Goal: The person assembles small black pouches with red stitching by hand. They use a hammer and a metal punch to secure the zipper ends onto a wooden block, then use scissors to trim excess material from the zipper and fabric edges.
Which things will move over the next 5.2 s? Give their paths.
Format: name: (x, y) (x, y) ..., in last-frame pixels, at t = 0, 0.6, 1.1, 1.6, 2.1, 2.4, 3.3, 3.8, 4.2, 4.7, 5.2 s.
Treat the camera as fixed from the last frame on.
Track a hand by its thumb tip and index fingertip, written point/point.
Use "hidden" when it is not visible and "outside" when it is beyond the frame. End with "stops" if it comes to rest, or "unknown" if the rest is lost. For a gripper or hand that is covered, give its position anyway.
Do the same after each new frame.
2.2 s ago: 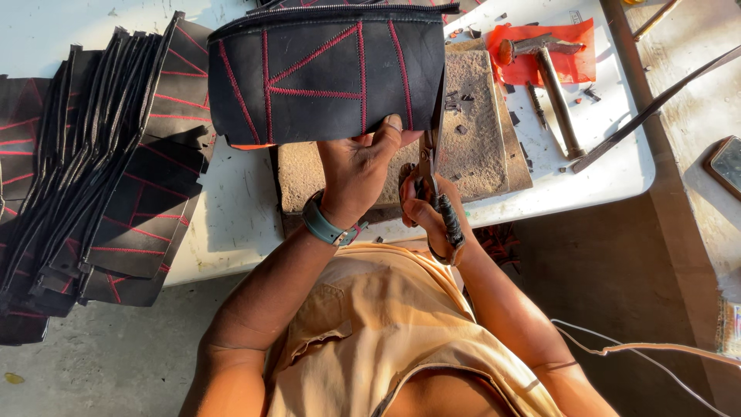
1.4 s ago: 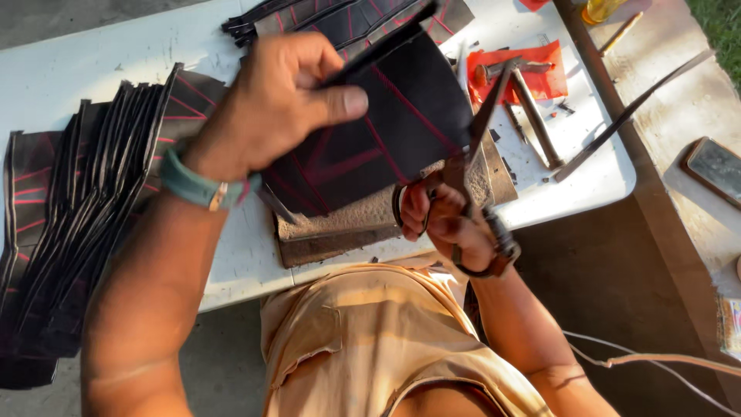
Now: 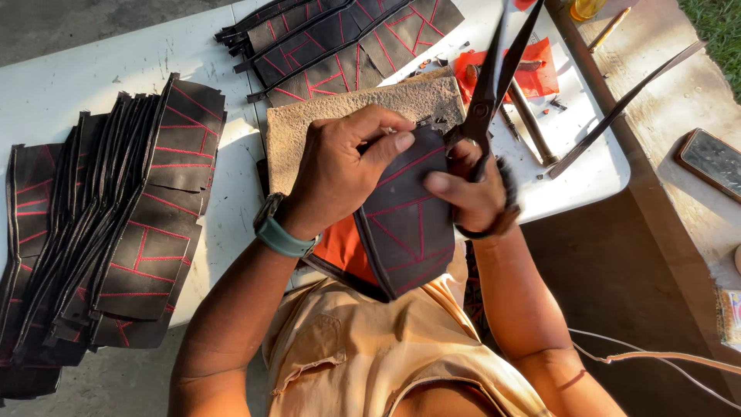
black pouch panel with red stitching: (399, 214) (421, 157) (368, 137) (357, 178) (357, 178) (342, 193) (345, 187) (352, 196) (373, 195) (335, 182) (320, 180)
large scissors with wrapped handles: (482, 110) (516, 110) (543, 69) (512, 101) stops
metal cobbler's hammer: (523, 110) (523, 110) (523, 110) (523, 110) (523, 110) (523, 110) (523, 110) (520, 104) (527, 87) (550, 112) (472, 169)
slim metal punch: (509, 123) (509, 123) (509, 123) (509, 108) (416, 180) (405, 192) hidden hidden hidden hidden hidden
left hand: (402, 134)/(398, 119) (387, 227)/(375, 228) (326, 157)/(320, 151) (371, 241)/(373, 233) (381, 162)/(393, 167) (393, 187)/(385, 172) (314, 179)/(327, 179) (230, 221)/(215, 226) (265, 241)/(260, 232) (217, 189)/(213, 178) (203, 202)/(194, 192)
right hand: (450, 179)/(429, 149) (466, 134)/(465, 112) (553, 108)/(557, 93) (513, 126)/(524, 129) (473, 160)/(471, 155) (422, 218)/(423, 200) (418, 162)/(406, 165) (522, 139)/(534, 121) (532, 115)/(529, 88) (523, 142)/(539, 125) (472, 204)/(472, 195)

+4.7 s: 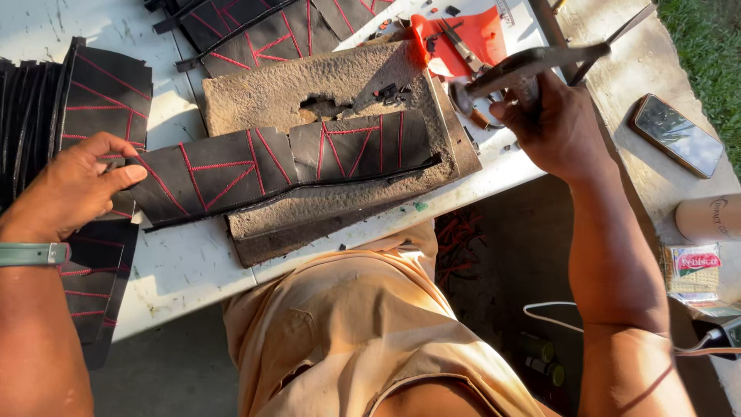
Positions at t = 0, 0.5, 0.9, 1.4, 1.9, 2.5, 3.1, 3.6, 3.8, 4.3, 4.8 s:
black pouch panel with red stitching: (289, 160) (272, 158) (271, 183) (297, 169) (322, 171) (353, 162) (385, 146) (393, 146) (390, 144) (398, 141) (401, 142)
metal cobbler's hammer: (530, 87) (441, 151) (530, 163) (505, 145) (502, 147) (511, 132) (494, 147) (469, 153) (477, 114) (449, 159) (427, 168)
slim metal punch: hidden hidden hidden (132, 188) (169, 191) (204, 183) (242, 163) (259, 156) (257, 148) (269, 155) (272, 155)
left hand: (145, 176)/(138, 163) (129, 193)/(116, 181) (136, 218)/(138, 198) (164, 202)/(163, 181) (199, 204)/(197, 185) (236, 193)/(231, 175) (268, 184)/(259, 163) (282, 175)/(270, 157) (283, 174)/(272, 160) (290, 172)/(277, 159) (292, 170)/(279, 154)
right hand: (492, 113)/(509, 93) (438, 179)/(438, 170) (490, 189)/(485, 179) (508, 144)/(500, 143) (497, 135)/(498, 139) (497, 132)/(491, 120) (483, 144)/(487, 147) (471, 140)/(474, 145) (474, 140)/(470, 136) (448, 147)/(451, 150) (432, 152)/(431, 149)

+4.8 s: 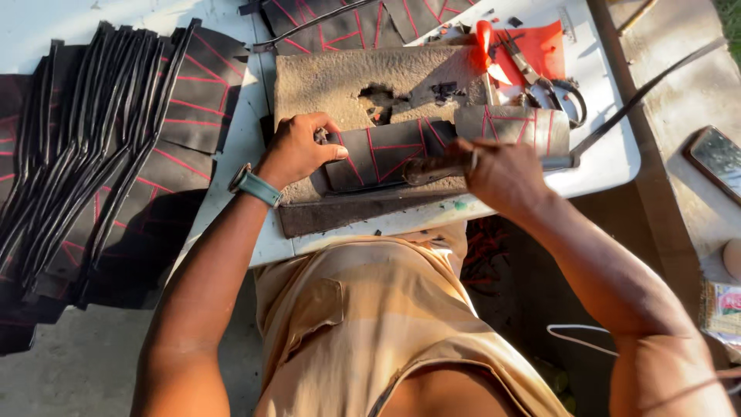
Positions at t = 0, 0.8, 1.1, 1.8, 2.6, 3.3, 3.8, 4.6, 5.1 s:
black pouch panel with red stitching: (449, 139) (448, 131) (447, 128) (452, 125) (422, 139) (326, 142) stops
metal cobbler's hammer: (480, 162) (452, 162) (442, 157) (421, 162) (436, 123) (548, 155) (550, 155) (699, 102) (685, 79)
slim metal punch: (322, 136) (323, 131) (321, 130) (325, 124) (308, 125) (420, 122) (448, 122) (454, 130) (463, 142)
left hand: (341, 151)/(330, 135) (344, 148)/(333, 132) (344, 148)/(332, 130) (344, 149)/(333, 134) (327, 149)/(317, 132) (422, 134)/(419, 123) (460, 144)/(445, 134) (458, 152)/(453, 142) (465, 162)/(460, 148)
right hand: (479, 152)/(477, 149) (448, 157)/(456, 159) (437, 160)/(444, 156) (414, 154)/(405, 136) (418, 149)/(430, 142) (529, 141)/(530, 138) (532, 142)/(536, 136) (696, 99)/(697, 106) (640, 105)/(636, 124)

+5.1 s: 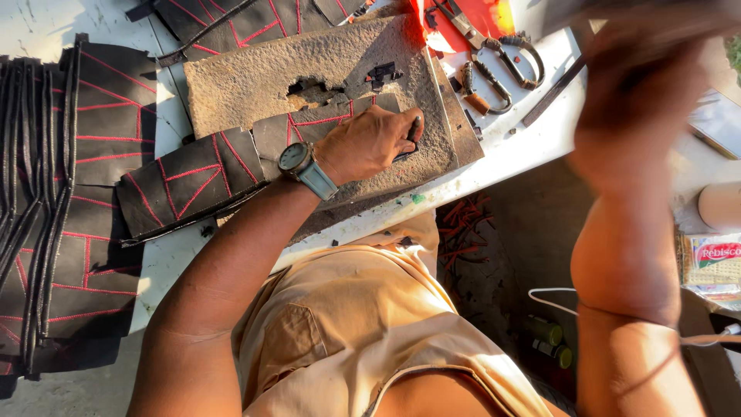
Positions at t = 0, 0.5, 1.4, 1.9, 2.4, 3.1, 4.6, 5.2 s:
black pouch panel with red stitching: (257, 156) (257, 156) (354, 133) (288, 164) (288, 164) (288, 164) (352, 116) (399, 110)
metal cobbler's hammer: (637, 29) (624, 79) (574, 98) (551, 84) (439, 114) (567, 39) (528, 19) (714, 28)
slim metal punch: (412, 130) (416, 133) (342, 116) (334, 127) (341, 147) (324, 132) (344, 127) (414, 113)
left hand: (418, 152)/(410, 137) (415, 149)/(415, 129) (358, 138)/(351, 133) (346, 151)/(339, 145) (353, 165)/(343, 150) (344, 147)/(333, 151) (374, 142)/(366, 134) (419, 131)/(410, 122)
right hand: (591, 65)/(590, 87) (529, 93)/(527, 89) (537, 115)/(553, 95) (516, 106)/(531, 80) (457, 118)/(462, 113) (557, 71)/(568, 39) (500, 63)/(516, 33) (546, 76)/(555, 66)

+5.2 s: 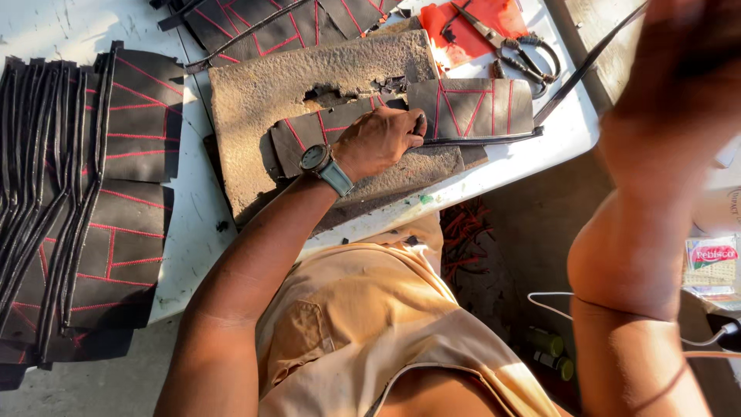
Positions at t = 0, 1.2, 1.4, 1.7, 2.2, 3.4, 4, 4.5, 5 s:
black pouch panel with red stitching: (411, 110) (411, 110) (411, 110) (411, 120) (409, 126) (391, 131) stops
metal cobbler's hammer: (689, 46) (411, 93) (331, 109) (291, 105) (298, 96) (440, 103) (437, 82) (454, 57) (440, 69)
slim metal punch: (417, 125) (257, 161) (267, 174) (280, 170) (268, 162) (267, 162) (277, 167) (285, 175) (275, 164)
left hand: (422, 141)/(413, 133) (273, 167)/(268, 168) (274, 182)/(271, 175) (283, 178)/(277, 179) (280, 170)/(268, 176) (289, 170)/(287, 168) (294, 184)/(287, 177) (300, 189)/(287, 163) (290, 166)/(279, 169)
right hand: (540, 89)/(547, 80) (384, 132)/(400, 97) (318, 139)/(320, 105) (304, 130)/(289, 102) (302, 131)/(299, 104) (412, 121)/(433, 91) (402, 112)/(422, 56) (385, 119)/(384, 98) (421, 104)/(428, 94)

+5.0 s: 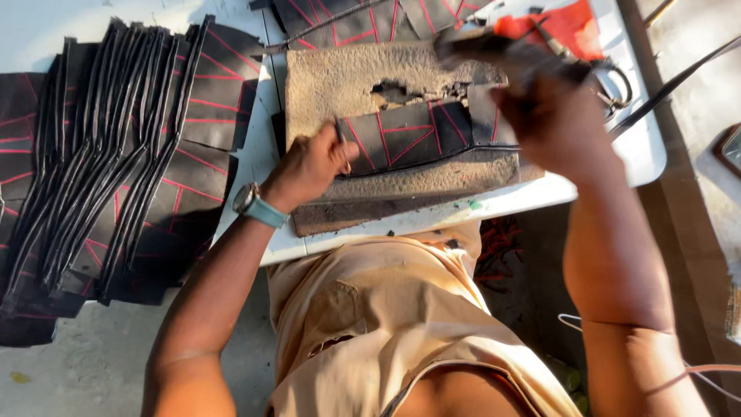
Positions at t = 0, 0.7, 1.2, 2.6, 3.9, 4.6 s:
black pouch panel with red stitching: (465, 125) (463, 120) (469, 117) (203, 181) stops
metal cobbler's hammer: (527, 72) (612, 115) (596, 97) (505, 111) (510, 114) (557, 146)
slim metal punch: (343, 145) (435, 147) (481, 148) (128, 131) (340, 110) hidden
black pouch panel with red stitching: (394, 21) (394, 21) (394, 21) (394, 21) outside (423, 60)
left hand: (353, 150)/(340, 152) (448, 159)/(445, 147) (462, 158)/(446, 150) (176, 140)/(156, 143) outside (400, 114)/(412, 102)
right hand: (499, 104)/(510, 95) (588, 137)/(614, 111) (575, 124)/(600, 91) (479, 122)/(472, 99) (485, 119)/(494, 91) (463, 112)/(447, 83)

